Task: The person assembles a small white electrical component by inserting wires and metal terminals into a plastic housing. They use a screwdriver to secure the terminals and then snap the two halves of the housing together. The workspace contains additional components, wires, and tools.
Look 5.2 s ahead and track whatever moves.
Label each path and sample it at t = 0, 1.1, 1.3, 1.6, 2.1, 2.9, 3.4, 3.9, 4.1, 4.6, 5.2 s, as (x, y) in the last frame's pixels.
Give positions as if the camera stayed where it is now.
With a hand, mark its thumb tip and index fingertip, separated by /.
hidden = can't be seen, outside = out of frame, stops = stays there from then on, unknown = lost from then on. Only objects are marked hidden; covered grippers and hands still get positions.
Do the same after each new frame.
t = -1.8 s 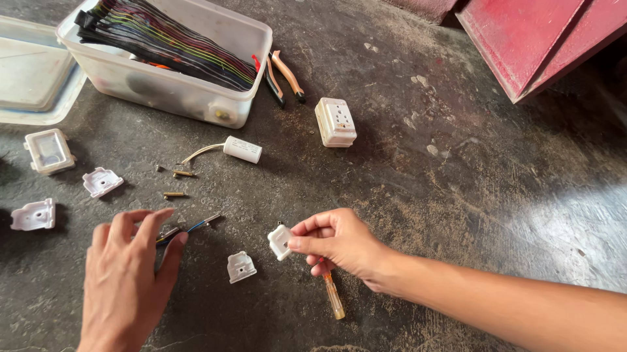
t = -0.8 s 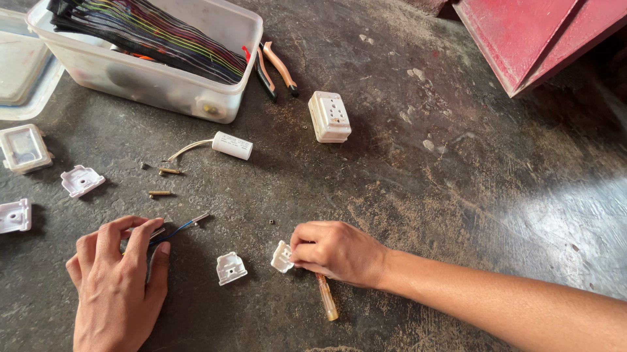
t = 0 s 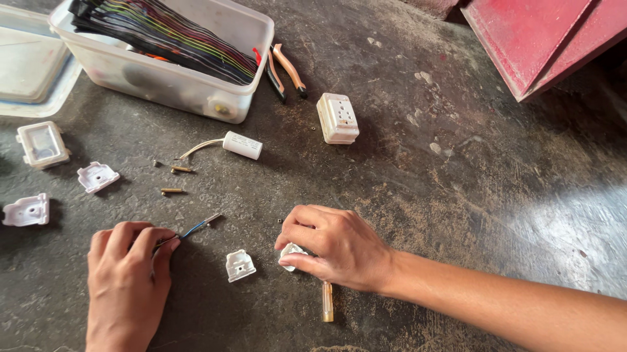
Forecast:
white plastic plug housing half with center hole: (240, 266) (240, 266) (240, 266) (240, 266) (215, 265) stops
yellow wire with metal pin: (165, 241) (252, 258) (251, 259) (251, 262) (249, 264) (220, 267) (212, 263) (212, 256) (210, 250) (211, 253) (214, 258)
blue wire with metal pin: (199, 226) (199, 226) (199, 226) (199, 226) (199, 226) (199, 226) (169, 227) (170, 232) (166, 232) (161, 232) (155, 231)
left hand: (171, 242)/(169, 231) (241, 264)/(254, 254) (237, 266)/(237, 239) (241, 300)/(247, 226) (232, 286)/(224, 246) (174, 237)/(169, 220) (188, 246)/(172, 227) (177, 244)/(173, 233) (172, 242)/(171, 231) stops
right hand: (284, 263)/(287, 248) (258, 263)/(249, 239) (265, 260)/(261, 251) (279, 262)/(280, 263) (274, 260)/(275, 261) (246, 245)/(245, 242) (240, 251)/(241, 246) (245, 252)/(244, 245) (247, 254)/(245, 245) (248, 252)/(249, 243) (242, 250)/(243, 237)

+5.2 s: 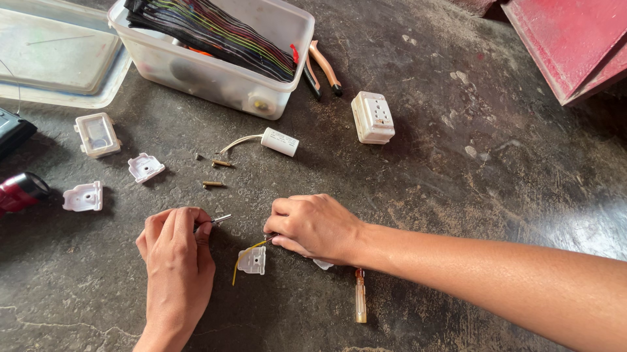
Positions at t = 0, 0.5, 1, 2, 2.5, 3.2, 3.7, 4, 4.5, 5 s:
yellow wire with metal pin: (247, 250) (242, 260) (246, 262) (250, 263) (251, 270) (251, 267) (237, 271) stops
blue wire with metal pin: (215, 220) (213, 220) (212, 221) (213, 221) (213, 221) (213, 222) (255, 261) (254, 254) (258, 245) (253, 250)
left hand: (207, 229)/(205, 221) (203, 233)/(205, 223) (204, 232)/(204, 223) (206, 230)/(206, 223) (206, 228)/(206, 223) (203, 228)/(202, 220) (268, 268)/(251, 242) (268, 271)/(236, 217) (251, 275)/(237, 225) (227, 271)/(234, 217)
right hand: (274, 244)/(275, 231) (271, 251)/(276, 238) (271, 249)/(276, 238) (272, 238)/(279, 232) (272, 235)/(277, 232) (271, 236)/(274, 225) (284, 273)/(275, 256) (278, 270)/(268, 251) (268, 256)/(263, 248) (264, 264)/(259, 255)

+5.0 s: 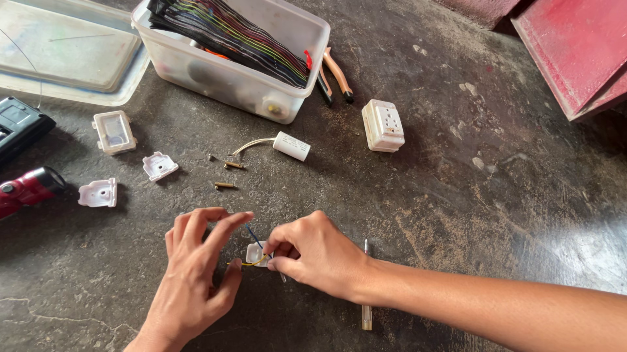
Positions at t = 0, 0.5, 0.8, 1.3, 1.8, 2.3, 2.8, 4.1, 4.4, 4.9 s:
white plastic plug housing half with center hole: (258, 254) (258, 254) (258, 254) (258, 254) (257, 254) (260, 256) (260, 252) (253, 246) (257, 242) (261, 239)
yellow wire with metal pin: (254, 263) (254, 263) (254, 263) (254, 263) (254, 263) (261, 258) (259, 254) (250, 260) (243, 246) (266, 245)
blue wire with metal pin: (263, 248) (258, 252) (257, 252) (259, 247) (263, 251) (251, 241) (254, 242) (253, 242) (251, 233) (262, 223)
left hand: (237, 269)/(245, 215) (238, 253)/(247, 224) (237, 249)/(233, 215) (239, 250)/(241, 226) (245, 262)/(252, 234) (255, 273)/(251, 255) (250, 267)/(245, 248) (259, 262)/(238, 232) (245, 259)/(235, 217) (246, 254)/(243, 238)
right hand: (273, 263)/(268, 253) (270, 270)/(265, 258) (271, 269)/(262, 256) (273, 262)/(261, 248) (271, 260)/(273, 259) (274, 268)/(258, 246) (275, 269)/(259, 243) (271, 267)/(260, 250) (270, 270)/(257, 249) (282, 250)/(270, 232)

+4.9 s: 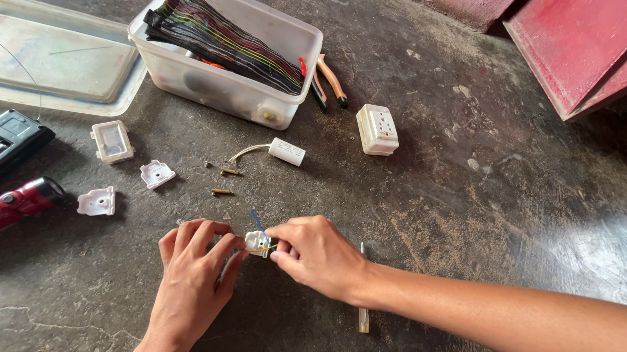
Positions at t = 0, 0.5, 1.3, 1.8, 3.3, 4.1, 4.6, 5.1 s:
white plastic plug housing half with center hole: (258, 243) (246, 245) (246, 245) (242, 251) (246, 247) stops
yellow wire with metal pin: (262, 249) (247, 236) (229, 224) (252, 248) (261, 243) (240, 249) stops
blue wire with metal pin: (260, 227) (266, 203) (270, 258) (298, 214) (259, 257) (249, 264) stops
left hand: (243, 258)/(240, 243) (221, 250)/(226, 243) (201, 260)/(208, 239) (220, 268)/(238, 242) (256, 271)/(239, 215) (253, 269)/(238, 217) (259, 267)/(239, 219) (259, 266)/(239, 220)
right hand: (279, 254)/(268, 236) (285, 222)/(277, 207) (287, 276)/(276, 259) (311, 234)/(308, 232) (279, 263)/(278, 254) (276, 249)/(277, 244) (272, 256)/(275, 250) (271, 245)/(272, 240)

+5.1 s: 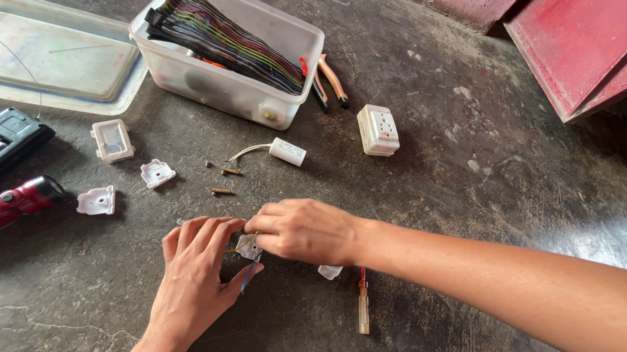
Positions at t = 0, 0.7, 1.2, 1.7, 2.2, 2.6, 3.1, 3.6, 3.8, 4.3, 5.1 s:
blue wire with metal pin: (252, 268) (258, 217) (248, 244) (257, 258) (264, 262) (275, 265) stops
left hand: (260, 267)/(240, 220) (263, 268)/(232, 211) (258, 264)/(235, 213) (253, 262)/(239, 213) (254, 263)/(242, 209) (255, 262)/(242, 214) (256, 261)/(247, 223) (255, 261)/(247, 224) (255, 261)/(247, 225) (256, 261)/(248, 231) (255, 262)/(247, 232)
right hand: (272, 246)/(273, 240) (289, 217)/(278, 221) (252, 241)/(261, 227) (264, 239)/(262, 235) (268, 241)/(265, 239) (273, 245)/(269, 241) (272, 245)/(268, 241) (273, 243)/(271, 237) (269, 242)/(269, 237) (272, 245)/(276, 239) (270, 241)/(268, 235)

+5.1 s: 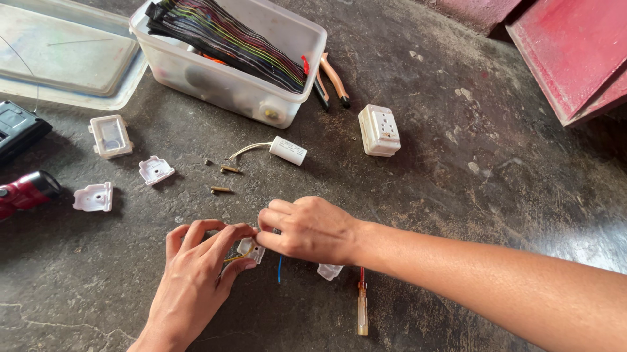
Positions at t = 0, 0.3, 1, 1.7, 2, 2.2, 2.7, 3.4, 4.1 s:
blue wire with metal pin: (280, 264) (278, 259) (279, 264) (282, 268) (281, 272) (286, 278) (296, 282) (295, 281) (257, 241)
left hand: (256, 261)/(248, 232) (255, 261)/(246, 231) (255, 262)/(243, 225) (255, 261)/(243, 226) (255, 261)/(242, 225) (255, 263)/(244, 226) (247, 259)/(247, 229) (248, 261)/(249, 249) (249, 262)/(242, 233)
right hand: (271, 241)/(269, 235) (268, 235)/(266, 230) (265, 239)/(268, 234) (263, 244)/(262, 241) (263, 251)/(270, 244) (274, 257)/(283, 246) (273, 254)/(264, 243) (284, 261)/(266, 243) (268, 238)/(268, 246)

